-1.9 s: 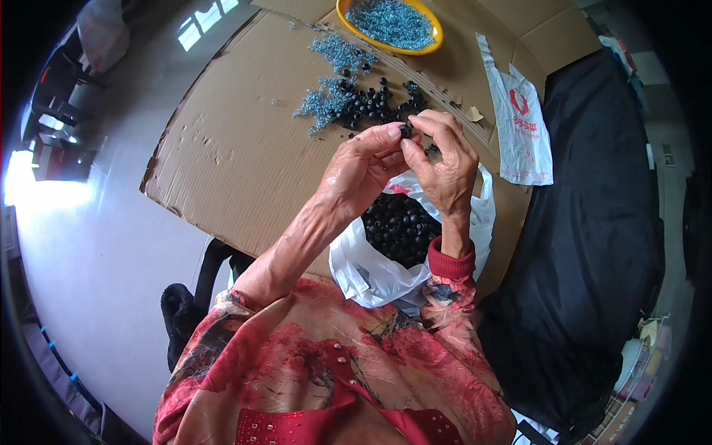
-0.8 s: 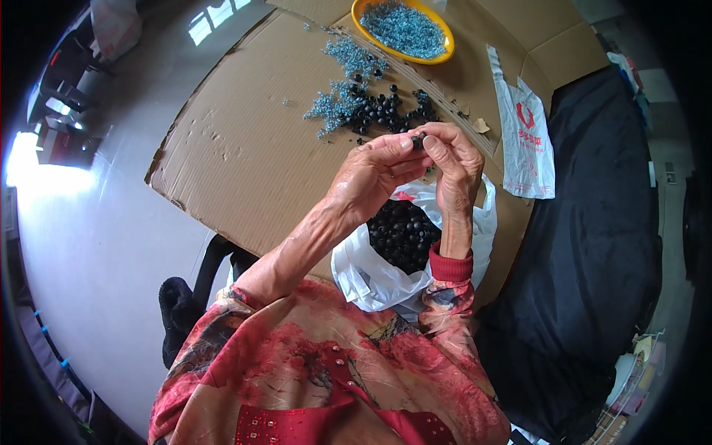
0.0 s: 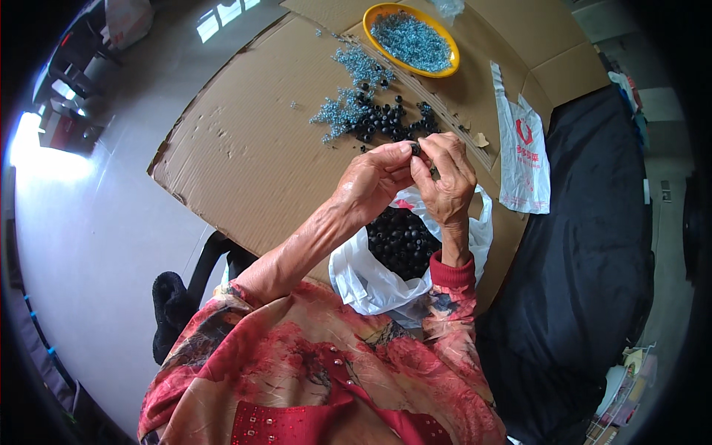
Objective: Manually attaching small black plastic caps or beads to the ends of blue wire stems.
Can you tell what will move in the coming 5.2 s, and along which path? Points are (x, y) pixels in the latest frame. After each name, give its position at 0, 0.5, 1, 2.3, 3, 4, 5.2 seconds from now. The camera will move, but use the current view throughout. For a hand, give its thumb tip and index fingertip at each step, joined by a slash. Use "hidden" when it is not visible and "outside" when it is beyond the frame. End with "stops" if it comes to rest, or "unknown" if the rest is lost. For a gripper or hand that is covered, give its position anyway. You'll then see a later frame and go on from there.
round black plastic bead: hidden hidden hidden (403, 136) (413, 143) (322, 89) (387, 128)
left hand: (402, 144)/(418, 147) (399, 135)/(409, 139) (348, 102)/(359, 105) (389, 132)/(396, 133) (398, 143)/(411, 146) (310, 88)/(324, 92) (377, 129)/(387, 128)
right hand: (419, 159)/(425, 142) (427, 174)/(434, 161) (422, 185)/(427, 175) (405, 144)/(410, 130) (416, 153)/(416, 135) (341, 143)/(341, 141) (399, 131)/(398, 125)

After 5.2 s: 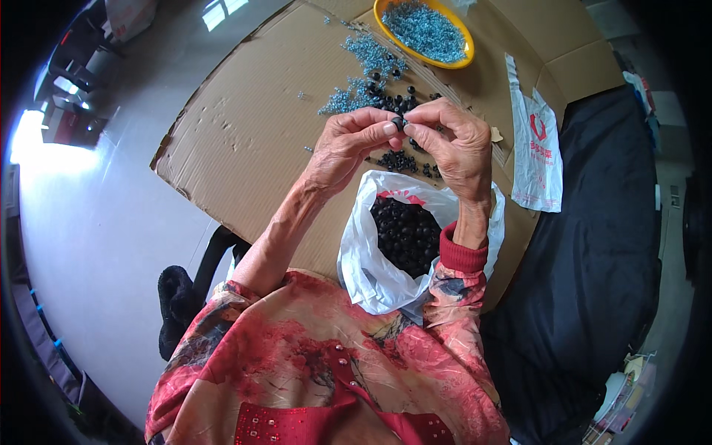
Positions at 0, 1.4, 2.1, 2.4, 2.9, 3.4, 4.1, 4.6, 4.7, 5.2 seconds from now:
round black plastic bead: (398, 122) (389, 115) (398, 119) (412, 130) (437, 138) (439, 138) (451, 148) stops
left hand: (389, 124)/(399, 122) (378, 116)/(390, 116) (386, 116)/(394, 125) (403, 127)/(410, 133) (427, 134)/(434, 140) (424, 135)/(438, 137) (441, 144)/(449, 146) (430, 140)/(444, 142) stops
right hand: (412, 126)/(411, 120) (456, 119)/(454, 111) (453, 147)/(452, 141) (445, 149)/(446, 140) (475, 142)/(468, 132) (468, 148)/(469, 131) (492, 145)/(475, 133) (470, 146)/(460, 133) (469, 145)/(461, 134) (462, 144)/(457, 135)

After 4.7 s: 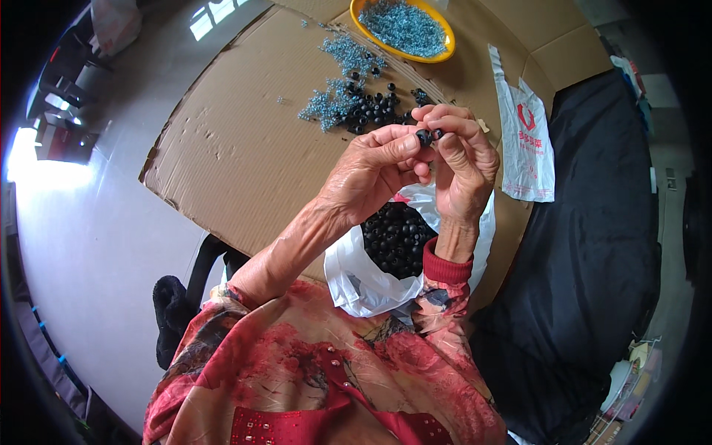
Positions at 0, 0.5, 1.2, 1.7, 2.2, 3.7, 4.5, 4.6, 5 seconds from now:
round black plastic bead: (424, 138) (425, 140) (425, 141) (423, 138) (425, 144) (423, 145) (427, 157) (437, 162) hidden
left hand: (407, 135)/(420, 135) (409, 138)/(424, 135) (409, 136)/(425, 136) (407, 136)/(423, 131) (411, 142)/(429, 137) (409, 143)/(425, 142) (411, 154)/(425, 154) (417, 151)/(427, 154) (347, 99)/(362, 100)
right hand: (445, 136)/(437, 126) (439, 136)/(434, 127) (441, 137)/(437, 128) (426, 148)/(437, 124) (438, 140)/(435, 131) (428, 154)/(438, 136) (428, 163)/(438, 151) (437, 169)/(447, 157) (416, 184)/(424, 172)

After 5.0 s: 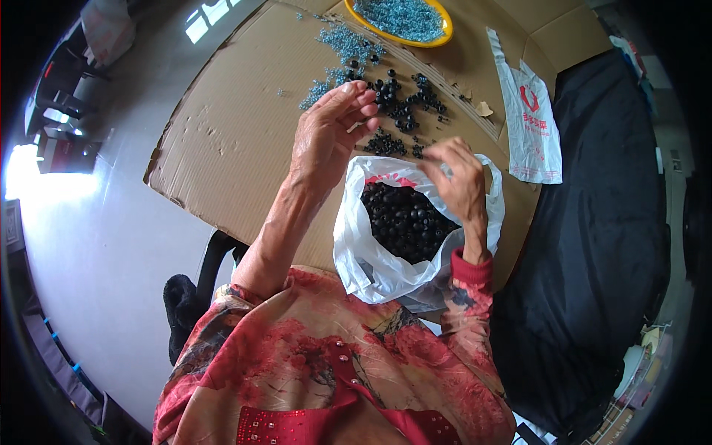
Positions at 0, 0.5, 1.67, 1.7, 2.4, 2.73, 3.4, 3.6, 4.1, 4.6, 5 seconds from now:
round black plastic bead: hidden hidden (352, 85) (353, 85) (345, 83) (332, 78) (320, 73) (319, 74) (322, 73) (337, 79) (367, 93)
left hand: (347, 86)/(362, 87) (359, 91)/(371, 94) (340, 84)/(350, 79) (342, 84)/(352, 79) (337, 84)/(346, 79) (322, 79)/(332, 73) (309, 76)/(321, 69) (307, 75)/(319, 70) (311, 74)/(321, 70) (324, 80)/(335, 74) (354, 95)/(370, 88)
right hand: (422, 169)/(429, 156) (399, 122)/(405, 117) (391, 114)/(390, 113) (390, 117)/(389, 116) (382, 123)/(382, 125) (365, 118)/(364, 117) (366, 107)/(357, 104) (353, 112)/(345, 110) (355, 119)/(357, 119) (356, 119)/(362, 120) (394, 98)/(396, 91)

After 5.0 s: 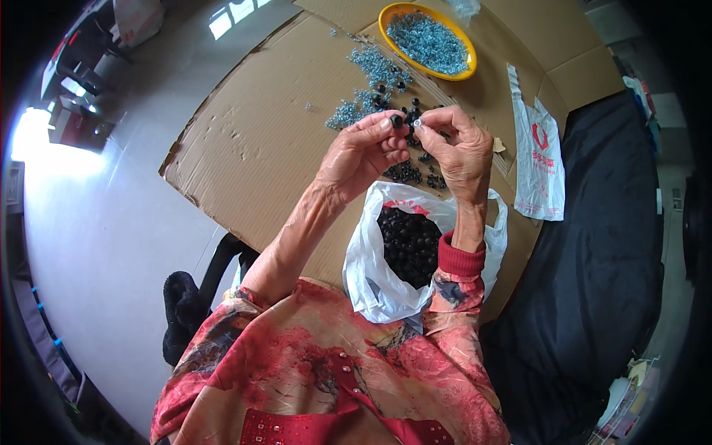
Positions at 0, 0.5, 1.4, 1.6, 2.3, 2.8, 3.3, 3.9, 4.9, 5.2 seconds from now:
round black plastic bead: (396, 121) (406, 131) (391, 118) (381, 114) (381, 108) (413, 131) (416, 133) (422, 140) (429, 140) (431, 139)
left hand: (384, 121)/(399, 116) (398, 132)/(409, 125) (375, 113)/(391, 110) (366, 114)/(382, 111) (367, 110)/(386, 106) (400, 127)/(415, 124) (400, 129)/(418, 125) (410, 134)/(428, 132) (411, 138)/(429, 130) (418, 138)/(430, 129)
right hand: (421, 129)/(423, 124) (414, 136)/(417, 132) (395, 123)/(390, 108) (392, 121)/(389, 106) (382, 162)/(385, 162) (432, 137)/(435, 126) (433, 138)/(437, 129) (445, 144)/(446, 132) stops

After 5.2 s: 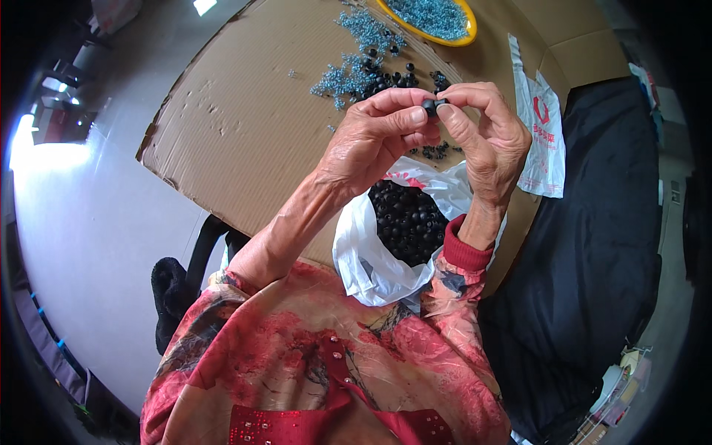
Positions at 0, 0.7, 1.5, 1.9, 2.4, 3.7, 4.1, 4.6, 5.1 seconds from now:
round black plastic bead: (429, 107) (434, 109) (434, 107) (433, 109) (438, 112) (437, 118) stops
small black plastic cap: (442, 102) (444, 104) (443, 100) (440, 98) (447, 103) (448, 113) (449, 116) (448, 115) (444, 112)
left hand: (415, 105)/(429, 95) (418, 104)/(436, 106) (419, 105)/(434, 103) (419, 104)/(437, 106) (422, 106)/(439, 105) (422, 114)/(438, 110) (422, 115)/(437, 112) stops
right hand: (444, 108)/(452, 97) (458, 104)/(454, 97) (452, 101)/(451, 98) (456, 102)/(454, 98) (458, 106)/(455, 100) (452, 117)/(451, 109) (456, 120)/(456, 113) (457, 118)/(452, 112) (435, 133)/(452, 112)

